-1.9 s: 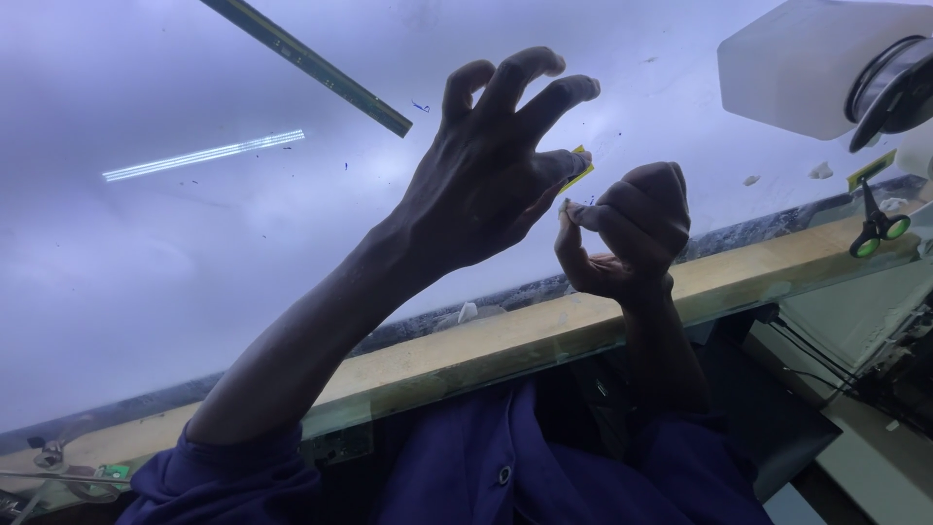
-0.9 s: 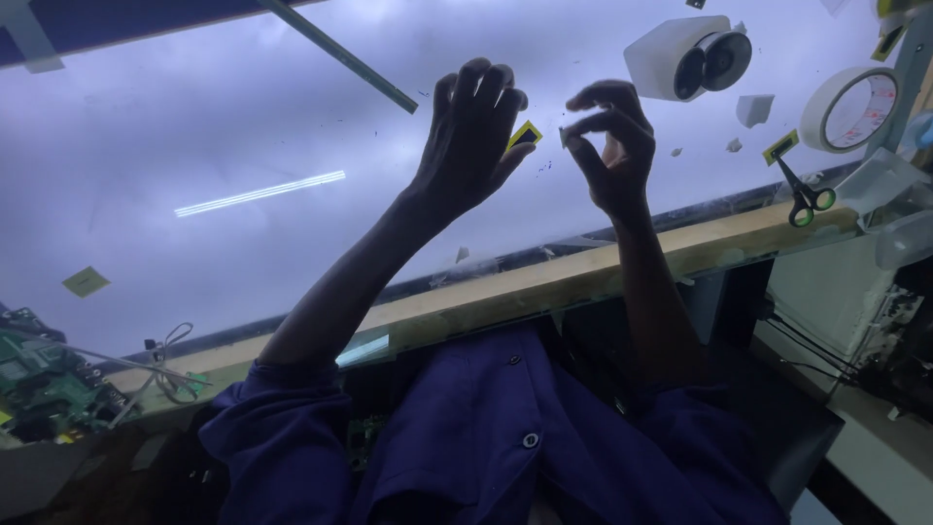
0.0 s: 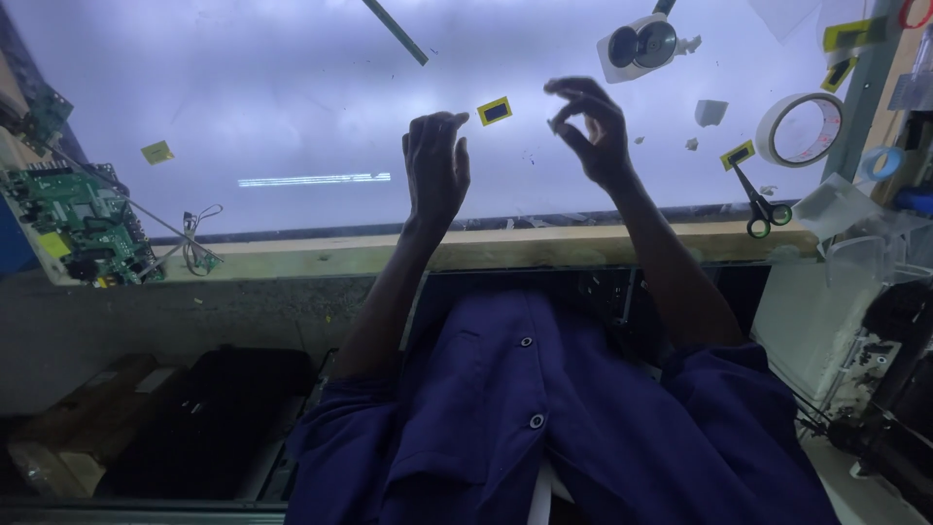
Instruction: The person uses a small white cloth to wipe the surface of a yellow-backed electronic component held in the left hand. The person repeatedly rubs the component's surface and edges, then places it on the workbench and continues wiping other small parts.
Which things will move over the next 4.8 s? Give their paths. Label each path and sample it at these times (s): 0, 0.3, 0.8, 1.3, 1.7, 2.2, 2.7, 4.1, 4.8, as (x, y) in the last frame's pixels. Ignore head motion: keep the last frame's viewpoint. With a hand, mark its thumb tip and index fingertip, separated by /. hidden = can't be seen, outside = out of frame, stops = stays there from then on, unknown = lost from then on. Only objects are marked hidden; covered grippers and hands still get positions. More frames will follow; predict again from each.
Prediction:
small white cloth piece: (554, 125) (546, 176) (546, 169) (440, 221) (406, 218) hidden hidden hidden (256, 326)
small white cloth piece: hidden hidden hidden (383, 217) (372, 203) (323, 225) (312, 241) (222, 382) (212, 342)
long green circuit strip: (394, 29) (394, 29) (394, 29) (394, 29) (394, 29) outside hidden hidden hidden
left hand: (458, 142)/(465, 118) (500, 122)/(482, 98) (452, 147)/(459, 143) (361, 260)/(354, 253) (374, 206)/(369, 204) (324, 224)/(319, 228) (308, 237)/(303, 240) (205, 387)/(209, 389) (188, 349)/(185, 356)
right hand: (556, 120)/(555, 126) (546, 171)/(546, 179) (551, 168)/(546, 170) (446, 224)/(446, 222) (411, 221)/(413, 222) (333, 56)/(338, 58) (338, 96)/(348, 94) (258, 49)/(255, 38) (246, 304)/(249, 313)

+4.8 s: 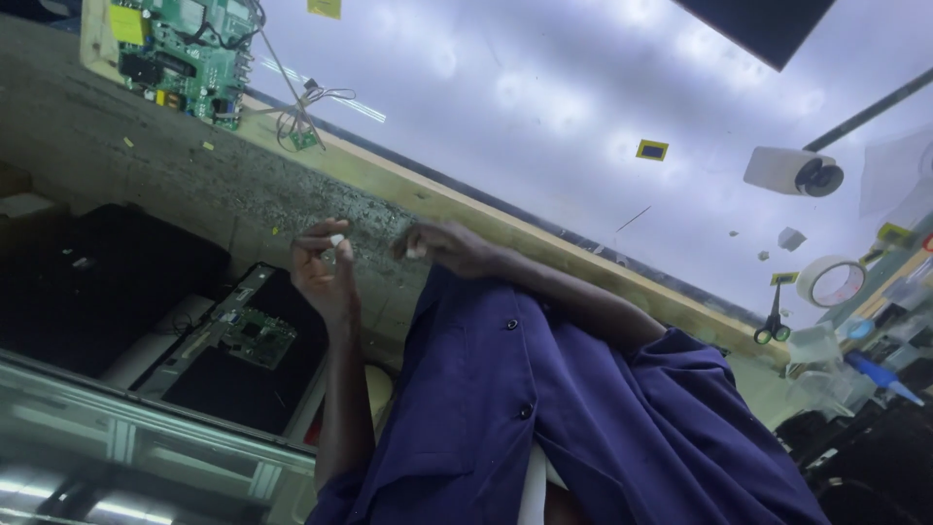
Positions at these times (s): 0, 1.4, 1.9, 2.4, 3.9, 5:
yellow-backed electronic component: (652, 150) (665, 154) (667, 156) (661, 153) (661, 133) (661, 130)
small white cloth piece: (417, 251) (861, 178) (857, 178) (871, 220) (654, 140) (657, 139)
small white cloth piece: (338, 241) (561, 70) stops
left hand: (344, 242)/(338, 249) (662, 156)/(681, 138) (677, 135)/(682, 132) (666, 156)/(677, 132) (641, 120)/(634, 122) (643, 116)/(629, 117)
right hand: (427, 228)/(408, 234) (870, 177)/(866, 186) (866, 173)/(858, 187) (872, 222)/(863, 229) (656, 130)/(657, 140) (661, 135)/(662, 144)

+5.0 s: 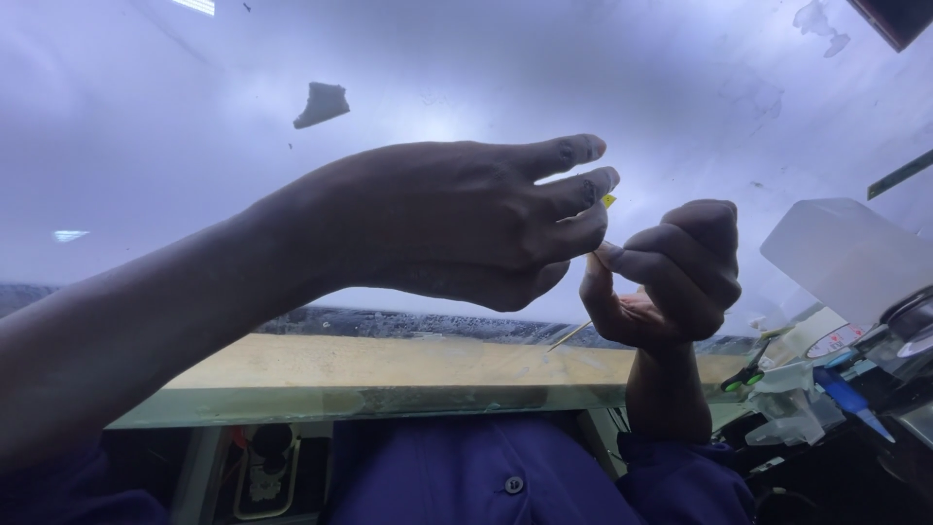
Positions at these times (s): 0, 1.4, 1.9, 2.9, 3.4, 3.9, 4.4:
yellow-backed electronic component: (606, 201) hidden (614, 253) (604, 327) (605, 246) (558, 228) (568, 225)
small white cloth piece: (601, 252) (682, 223) (709, 249) (704, 243) (686, 233) (549, 259) (550, 267)
left hand: (566, 236)/(534, 217) (595, 236)/(614, 231) (587, 259)/(652, 230) (547, 355)/(607, 356) (555, 241)/(587, 277) (525, 281)/(492, 201) (487, 252)/(440, 227)
right hand: (609, 244)/(612, 267) (695, 219)/(696, 251) (722, 244)/(718, 279) (707, 242)/(709, 249) (700, 229)/(701, 262) (563, 251)/(564, 277) (559, 261)/(566, 287)

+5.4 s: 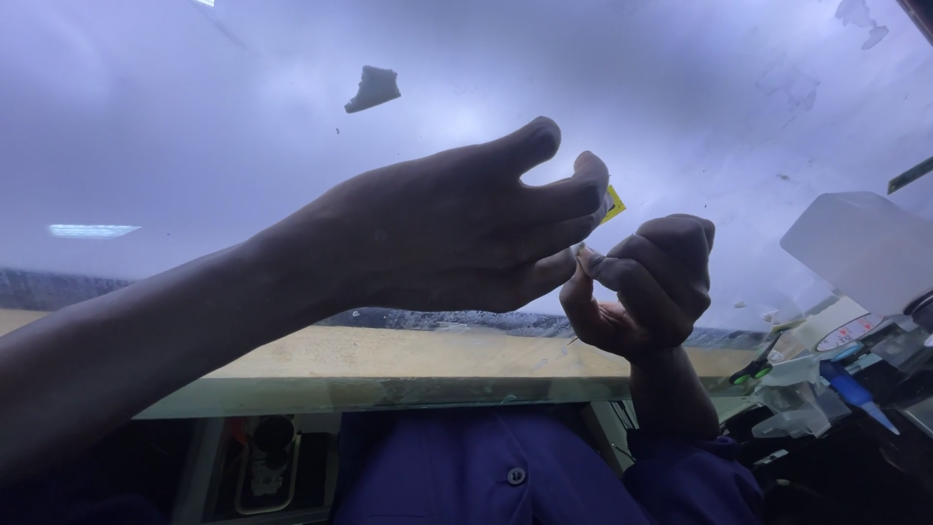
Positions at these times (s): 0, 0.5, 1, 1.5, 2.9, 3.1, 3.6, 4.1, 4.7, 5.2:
yellow-backed electronic component: (608, 207) (611, 207) (621, 211) (629, 208) (629, 217) (630, 218) (634, 218) (642, 214) (633, 217) (641, 218)
small white cloth piece: (582, 254) (580, 251) (590, 247) (593, 244) (603, 240) (612, 242) (611, 247) (607, 236) (606, 243) (619, 244)
left hand: (557, 254)/(530, 200) (541, 252)/(574, 215) (568, 241)/(592, 212) (582, 262)/(605, 215) (570, 244)/(566, 235) (571, 244)/(566, 237) (578, 235)/(568, 236) (588, 237)/(599, 223) (577, 239)/(584, 226) (585, 226)/(589, 231)
right hand: (596, 253)/(593, 274) (591, 254)/(585, 268) (600, 242)/(595, 258) (597, 242)/(596, 255) (615, 232)/(613, 258) (629, 239)/(623, 262) (622, 242)/(624, 270) (615, 229)/(613, 256) (624, 238)/(620, 263) (631, 241)/(635, 272)

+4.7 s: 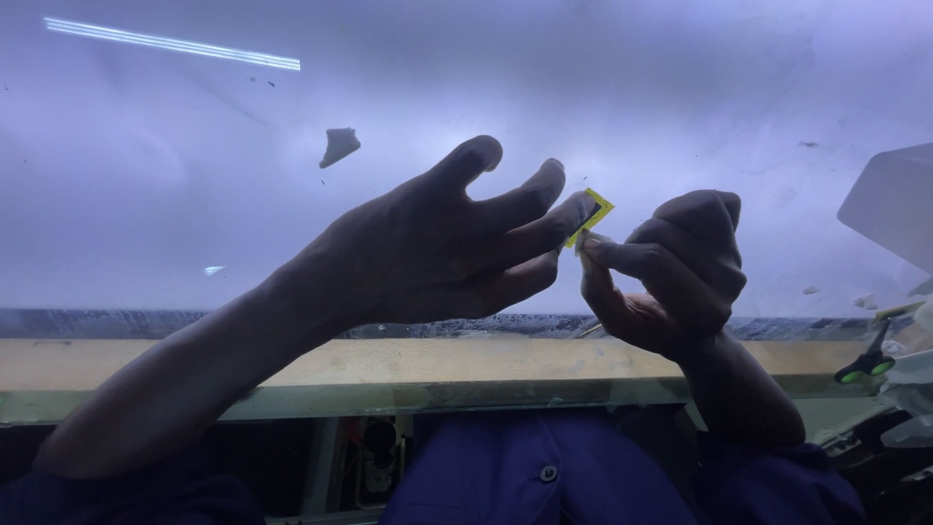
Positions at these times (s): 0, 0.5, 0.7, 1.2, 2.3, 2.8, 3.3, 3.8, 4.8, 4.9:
small white cloth piece: (585, 241) (600, 241) (588, 235) (599, 231) (608, 229) (601, 224) (612, 227) (618, 228) (617, 212) (612, 209)
left hand: (534, 243)/(541, 229) (541, 230)/(543, 234) (545, 242)/(545, 235) (549, 239)/(550, 238) (530, 253)/(569, 226) (539, 249)/(548, 226) (541, 252)/(569, 227) (546, 249)/(559, 224) (548, 249)/(547, 230) (540, 248)/(546, 226)
right hand: (602, 234)/(601, 260) (613, 236)/(619, 267) (600, 227)/(602, 256) (614, 224)/(609, 252) (615, 226)/(625, 256) (608, 217)/(606, 241) (626, 223)/(624, 250) (626, 224)/(631, 257) (628, 209)/(632, 238) (619, 207)/(625, 234)

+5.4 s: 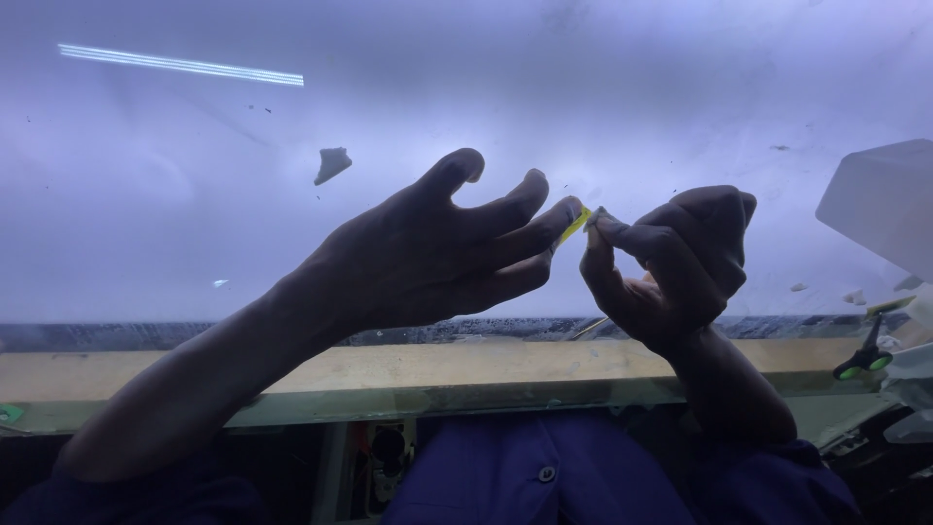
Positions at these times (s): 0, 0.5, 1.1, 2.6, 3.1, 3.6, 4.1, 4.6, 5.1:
yellow-backed electronic component: (573, 225) (575, 224) (572, 224) (558, 227) (560, 228) (563, 226) (564, 227) (566, 229) (562, 260)
small white cloth piece: (595, 217) (609, 222) (600, 224) (569, 250) (562, 261) (575, 245) (569, 232) (574, 230) (727, 231)
left hand: (513, 248)/(529, 236) (513, 241)/(530, 233) (500, 246)/(537, 229) (515, 242)/(513, 239) (518, 241)/(522, 236) (523, 245)/(539, 233) (517, 242)/(538, 236) (522, 240)/(522, 243) (510, 264)/(526, 279)
right hand: (607, 215)/(610, 241) (619, 218)/(622, 248) (616, 221)/(613, 246) (579, 247)/(583, 271) (569, 253)/(576, 275) (587, 239)/(590, 267) (583, 225)/(580, 249) (587, 225)/(583, 250) (735, 224)/(755, 238)

